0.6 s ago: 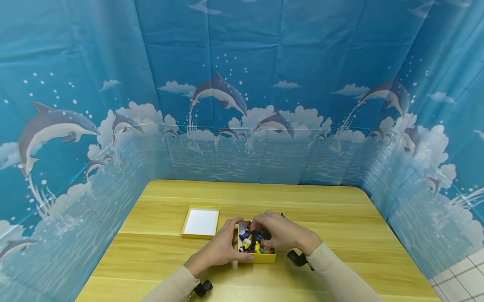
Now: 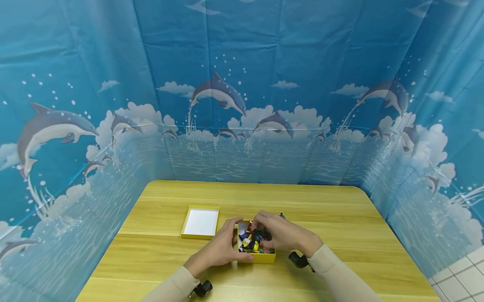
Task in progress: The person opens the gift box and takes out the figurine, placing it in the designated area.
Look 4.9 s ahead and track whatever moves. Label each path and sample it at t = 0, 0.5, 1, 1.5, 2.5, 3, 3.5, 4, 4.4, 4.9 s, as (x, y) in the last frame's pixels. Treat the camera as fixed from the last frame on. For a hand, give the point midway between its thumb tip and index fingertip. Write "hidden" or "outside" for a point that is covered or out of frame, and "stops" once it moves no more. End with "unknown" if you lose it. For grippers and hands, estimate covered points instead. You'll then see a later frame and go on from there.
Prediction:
black spiky-eared figurine: (257, 237) (257, 236) (259, 234) (259, 231) (263, 226) (267, 223) (271, 220) (278, 216) (285, 213) (292, 212)
right hand: (263, 237) (263, 236) (262, 233) (263, 231) (266, 227) (270, 223) (275, 221) (282, 218) (289, 214) (295, 213)

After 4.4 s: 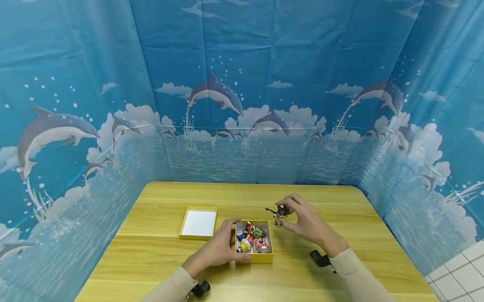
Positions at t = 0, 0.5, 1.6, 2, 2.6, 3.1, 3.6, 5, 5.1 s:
black spiky-eared figurine: (281, 211) (289, 210) (295, 211) (296, 212) stops
right hand: (285, 213) (292, 211) (299, 212) (300, 213) (301, 216) (302, 218) (301, 217) (298, 211) (297, 210)

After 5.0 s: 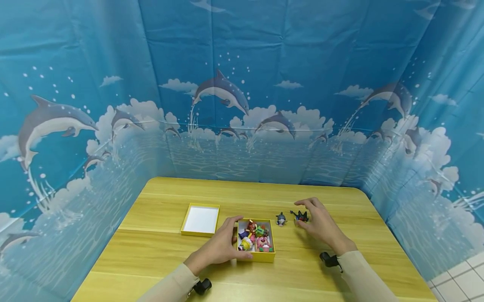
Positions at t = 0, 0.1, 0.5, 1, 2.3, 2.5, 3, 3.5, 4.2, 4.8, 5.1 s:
right hand: (302, 213) (302, 212) (296, 213) (283, 220) (261, 229) (260, 229) (256, 232) (257, 233) (258, 233) (258, 224) (261, 224)

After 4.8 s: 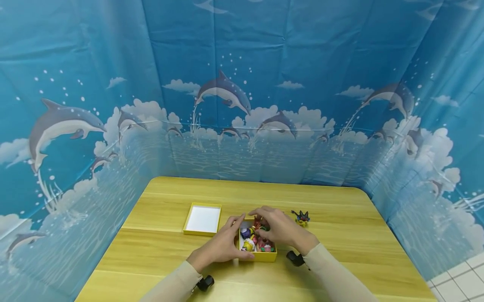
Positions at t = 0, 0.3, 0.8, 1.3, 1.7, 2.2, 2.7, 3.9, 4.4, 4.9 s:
red-haired figurine with green base: (259, 224) (262, 223) (265, 223) (271, 218) (277, 216) (288, 213) (299, 212) (320, 211) (321, 215) (321, 217)
right hand: (260, 223) (262, 224) (268, 224) (273, 220) (279, 218) (289, 215) (300, 212) (324, 209) (325, 214) (325, 217)

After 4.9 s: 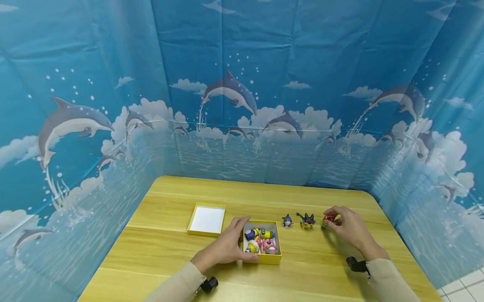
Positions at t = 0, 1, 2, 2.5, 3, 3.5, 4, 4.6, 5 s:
right hand: (331, 219) (331, 221) (331, 217) (329, 215) (322, 214) (299, 218) (269, 233) (260, 244) (260, 246)

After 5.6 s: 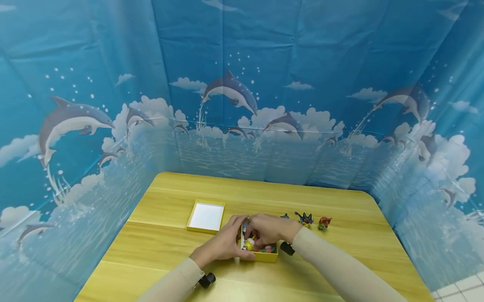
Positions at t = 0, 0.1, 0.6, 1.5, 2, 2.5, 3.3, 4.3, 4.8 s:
pink, white and yellow figurine: (251, 243) (251, 243) (251, 243) (253, 237) (253, 234) (256, 231) (259, 230) (269, 225) (277, 222)
right hand: (256, 245) (256, 245) (256, 245) (257, 238) (257, 236) (261, 232) (263, 232) (272, 228) (279, 225)

